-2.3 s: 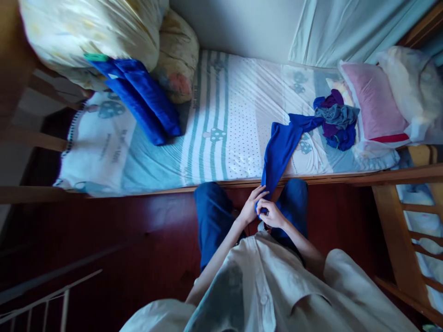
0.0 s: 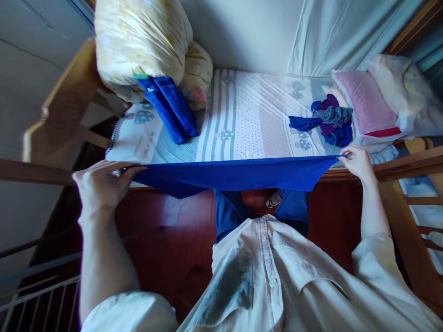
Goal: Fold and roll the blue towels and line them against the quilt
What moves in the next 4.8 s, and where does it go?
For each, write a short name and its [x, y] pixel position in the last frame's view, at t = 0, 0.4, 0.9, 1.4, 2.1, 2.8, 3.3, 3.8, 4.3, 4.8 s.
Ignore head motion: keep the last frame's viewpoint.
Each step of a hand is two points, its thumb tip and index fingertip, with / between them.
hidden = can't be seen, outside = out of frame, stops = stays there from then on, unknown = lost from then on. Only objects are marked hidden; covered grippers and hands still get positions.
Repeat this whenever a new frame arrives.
blue towel: [239, 174] [235, 158] [246, 170] [253, 143] [253, 137] [252, 144] [252, 146] [247, 142] stops
left hand: [142, 165]/[137, 168] [130, 145]/[131, 146] [142, 156]/[149, 157] [178, 120]/[181, 120] [205, 155]/[209, 156] [200, 170]/[204, 173] [205, 164]/[209, 162] [239, 159]/[238, 153] stops
right hand: [335, 155]/[337, 156] [334, 151]/[338, 155] [334, 163]/[335, 161] [326, 131]/[327, 132] [304, 152]/[301, 151] [304, 163]/[301, 165] [302, 165]/[299, 165] [242, 155]/[238, 149] [253, 156]/[248, 151] [290, 153]/[288, 148]

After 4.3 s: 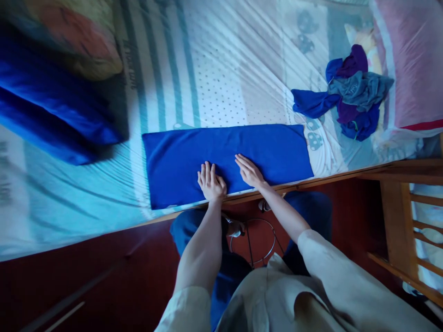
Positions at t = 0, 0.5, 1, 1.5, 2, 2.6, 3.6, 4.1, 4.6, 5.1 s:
left hand: [218, 176]/[214, 163] [218, 176]/[214, 163] [219, 176]/[215, 163] [219, 175]/[215, 162] [221, 173]/[219, 160] [169, 174]/[173, 163] [180, 146]/[171, 132] [227, 166]/[223, 153] stops
right hand: [241, 167]/[231, 158] [296, 155]/[292, 146] [301, 154]/[300, 142] [234, 166]/[235, 151] [236, 165]/[235, 151] [235, 165]/[235, 150] [235, 165]/[235, 151] [236, 166]/[235, 151] [235, 166]/[234, 152] [246, 148]/[244, 135]

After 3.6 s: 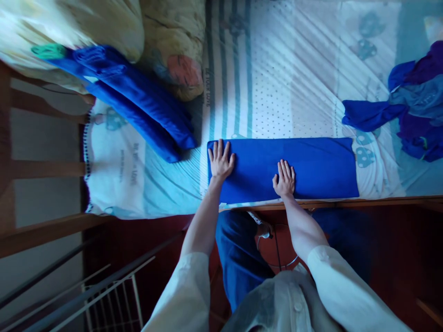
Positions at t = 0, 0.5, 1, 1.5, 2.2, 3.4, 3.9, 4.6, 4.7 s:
blue towel: [282, 170] [282, 170] [282, 170] [282, 170] [282, 170] [282, 170] [282, 170] [273, 170] [276, 171]
left hand: [234, 153]/[228, 141] [269, 174]/[267, 162] [268, 174]/[266, 162] [266, 175]/[265, 162] [266, 175]/[265, 162] [267, 174]/[265, 162] [290, 202]/[292, 191] unknown
right hand: [276, 174]/[277, 161] [276, 175]/[277, 161] [276, 175]/[276, 162] [288, 159]/[288, 146] [334, 144]/[338, 134] [271, 143]/[278, 138] unknown

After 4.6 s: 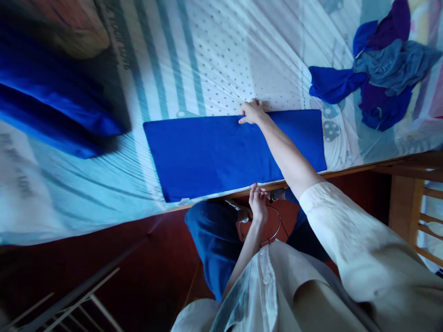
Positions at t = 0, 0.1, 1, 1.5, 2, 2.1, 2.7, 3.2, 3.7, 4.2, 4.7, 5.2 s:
blue towel: [239, 153] [239, 153] [250, 162] [274, 243] outside outside outside outside [273, 208] [256, 150] [253, 158] [256, 164]
right hand: [232, 123]/[241, 113] [233, 123]/[242, 112] [239, 127]/[243, 120] [263, 149]/[277, 150] [428, 240]/[410, 179] outside/[415, 198] outside [425, 311]/[410, 261] [387, 145]/[388, 118] [300, 160]/[296, 157] [286, 182]/[282, 179] [286, 184]/[283, 181]

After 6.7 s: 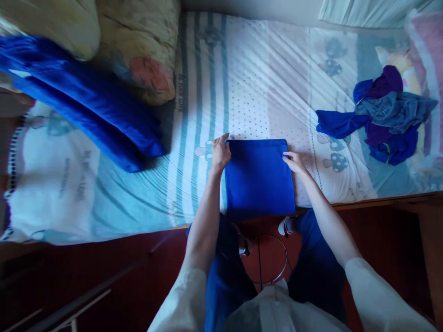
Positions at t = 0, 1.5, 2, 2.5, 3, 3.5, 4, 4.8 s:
left hand: [227, 143]/[229, 135] [222, 145]/[223, 145] [221, 139]/[223, 138] [244, 149]/[236, 135] [256, 183]/[252, 169] [253, 191]/[249, 176] [250, 181]/[245, 166] [239, 171]/[229, 159]
right hand: [281, 156]/[280, 153] [286, 148]/[282, 144] [284, 144]/[283, 138] [274, 152]/[279, 138] [265, 172]/[265, 157] [259, 186]/[261, 171] [262, 180]/[266, 166] [276, 158]/[282, 145]

